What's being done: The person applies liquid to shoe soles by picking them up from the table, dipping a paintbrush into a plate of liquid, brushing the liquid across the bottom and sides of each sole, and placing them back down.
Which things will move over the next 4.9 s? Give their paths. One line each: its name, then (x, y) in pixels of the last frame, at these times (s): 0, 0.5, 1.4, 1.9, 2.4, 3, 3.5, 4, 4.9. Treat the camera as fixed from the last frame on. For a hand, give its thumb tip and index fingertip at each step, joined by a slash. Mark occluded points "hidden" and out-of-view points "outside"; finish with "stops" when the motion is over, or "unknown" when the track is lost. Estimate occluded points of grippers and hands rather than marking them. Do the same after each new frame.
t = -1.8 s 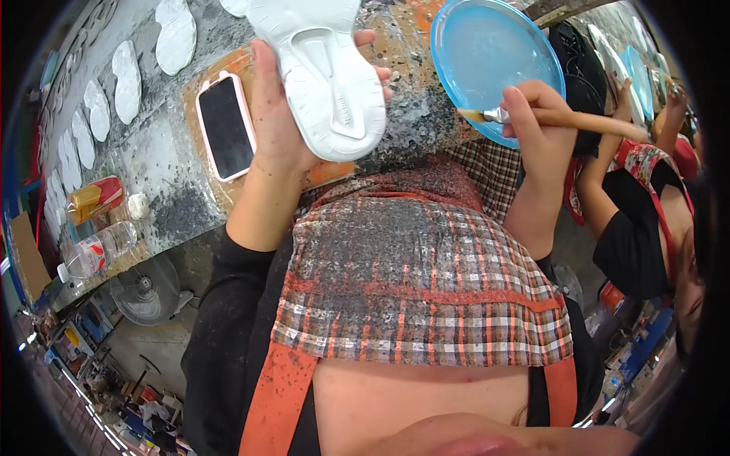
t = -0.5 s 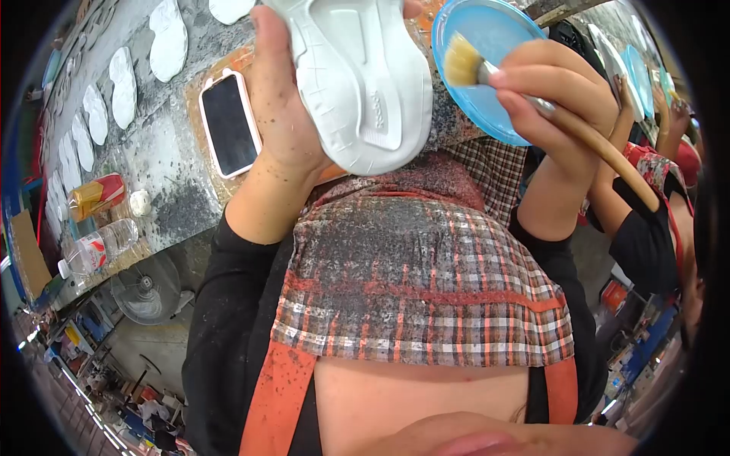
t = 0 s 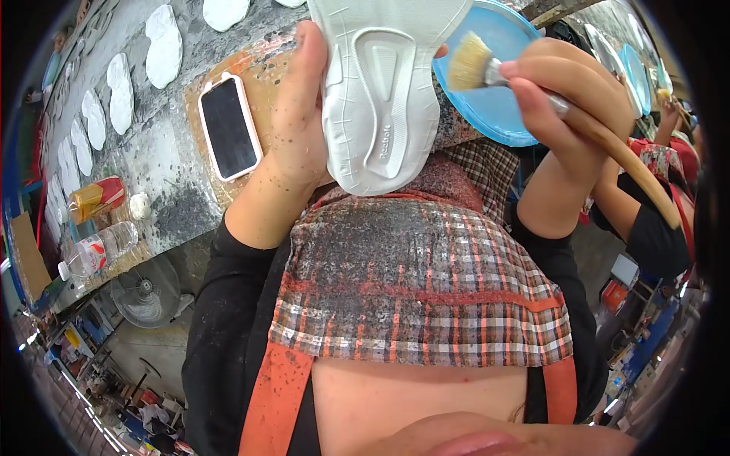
wooden-handled paintbrush: (576, 117) (521, 131) (531, 139) (587, 96) (541, 96) (558, 103) (520, 188) (573, 86) (477, 145)
white shoe sole: (382, 74) (282, 109) (266, 122) (316, 110) (289, 80) (364, 81) (321, 89) (361, 70) (281, 52)
left hand: (284, 24)/(403, 16) (311, 6)/(392, 11) (310, 34)/(359, 17) (324, 18)/(444, 52) (239, 42)/outside (300, 35)/(408, 30) (279, 19)/(409, 1) (288, 34)/(385, 19) (226, 63)/outside
right hand: (512, 102)/(509, 76) (470, 117)/(471, 77) (445, 107)/(430, 66) (523, 41)/(523, 12) (501, 80)/(506, 100) (495, 89)/(486, 56) (479, 213)/(482, 152) (526, 52)/(527, 46) (386, 134)/(404, 91)

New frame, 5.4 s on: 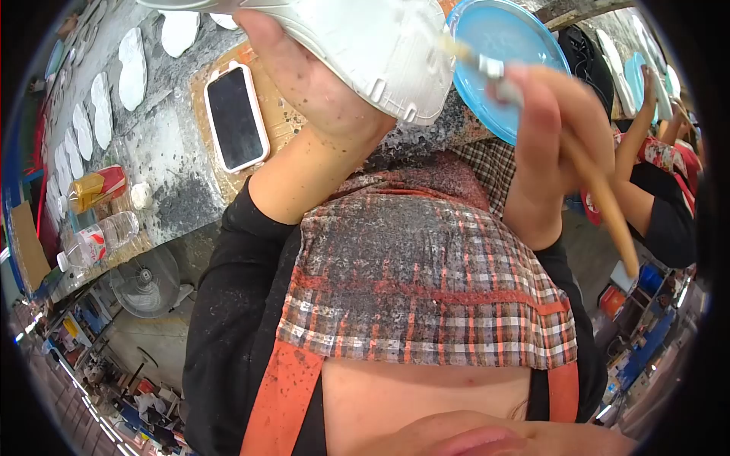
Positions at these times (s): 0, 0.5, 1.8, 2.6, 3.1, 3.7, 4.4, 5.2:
wooden-handled paintbrush: (559, 131) (527, 174) (599, 62) (576, 97) (569, 112) (563, 116) (593, 111) (554, 134)
white shoe sole: (348, 40) (343, 30) (430, 57) (193, 5) (192, 13) stops
white shoe sole: hidden hidden hidden outside outside outside (456, 46) (445, 33)
left hand: (222, 38)/outside (250, 4)/outside (316, 3)/(427, 4) outside outside outside (443, 103)/(420, 30) (465, 109)/(445, 12)
right hand: (486, 109)/(497, 87) (472, 169)/(488, 130) (567, 26)/(547, 34) (559, 61)/(540, 74) (547, 78)/(530, 88) (509, 83)/(514, 107) (548, 68)/(559, 45) (503, 82)/(521, 71)

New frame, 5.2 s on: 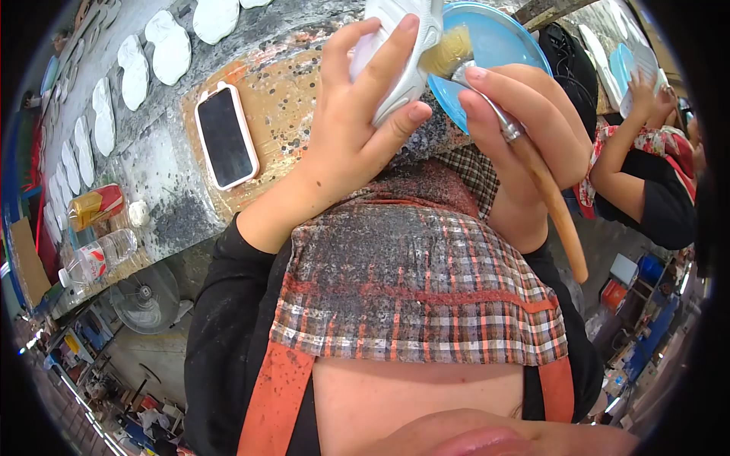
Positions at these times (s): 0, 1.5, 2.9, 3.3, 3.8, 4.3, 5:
wooden-handled paintbrush: (519, 139) (478, 195) (554, 120) (495, 139) (516, 158) (561, 108) (556, 121)
white shoe sole: (401, 55) (313, 155) (365, 96) (369, 98) (348, 83) (370, 92) (387, 91)
left hand: (434, 120)/(410, 27) (194, 90)/outside (316, 28)/(392, 26) (323, 29)/(371, 21) (323, 38)/(378, 25) (303, 38)/(373, 24) (304, 48)/(390, 47)
right hand: (466, 93)/(482, 80) (409, 205)/(417, 169) (493, 99)/(499, 78) (428, 118)/(442, 92) (444, 130)/(440, 102) (508, 63)/(514, 53) (504, 94)/(507, 75)

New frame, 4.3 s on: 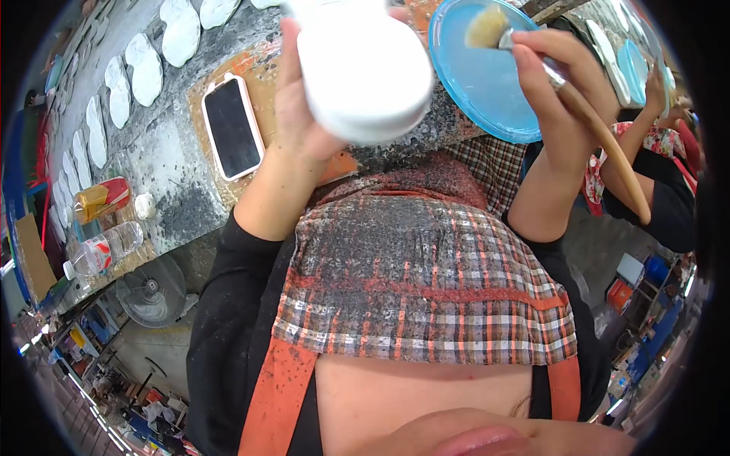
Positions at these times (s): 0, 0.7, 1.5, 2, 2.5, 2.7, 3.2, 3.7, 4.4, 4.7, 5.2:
wooden-handled paintbrush: (570, 97) (566, 109) (565, 112) (563, 94) (547, 112) (512, 110) (487, 200) (484, 179) (536, 167) (573, 112) (585, 86)
white shoe sole: (360, 63) (365, 77) (395, 83) (351, 80) (321, 58) (319, 49) (325, 50) (328, 42) (338, 49) (372, 61) (394, 70)
left hand: (302, 26)/(375, 12) (305, 37)/(394, 37) (310, 34)/(431, 28) (278, 37)/(375, 24) (238, 56)/outside (249, 62)/outside (224, 53)/outside (237, 24)/outside (254, 9)/outside (266, 10)/outside (319, 21)/(416, 20)
right hand: (515, 51)/(520, 40) (511, 82)/(514, 62) (525, 104)/(529, 75) (524, 62)/(524, 69) (496, 87)/(500, 98) (452, 89)/(452, 61) (418, 158)/(434, 135) (433, 139)/(439, 127) (492, 132)/(484, 128) (532, 65)/(509, 69) (553, 33)/(532, 35)

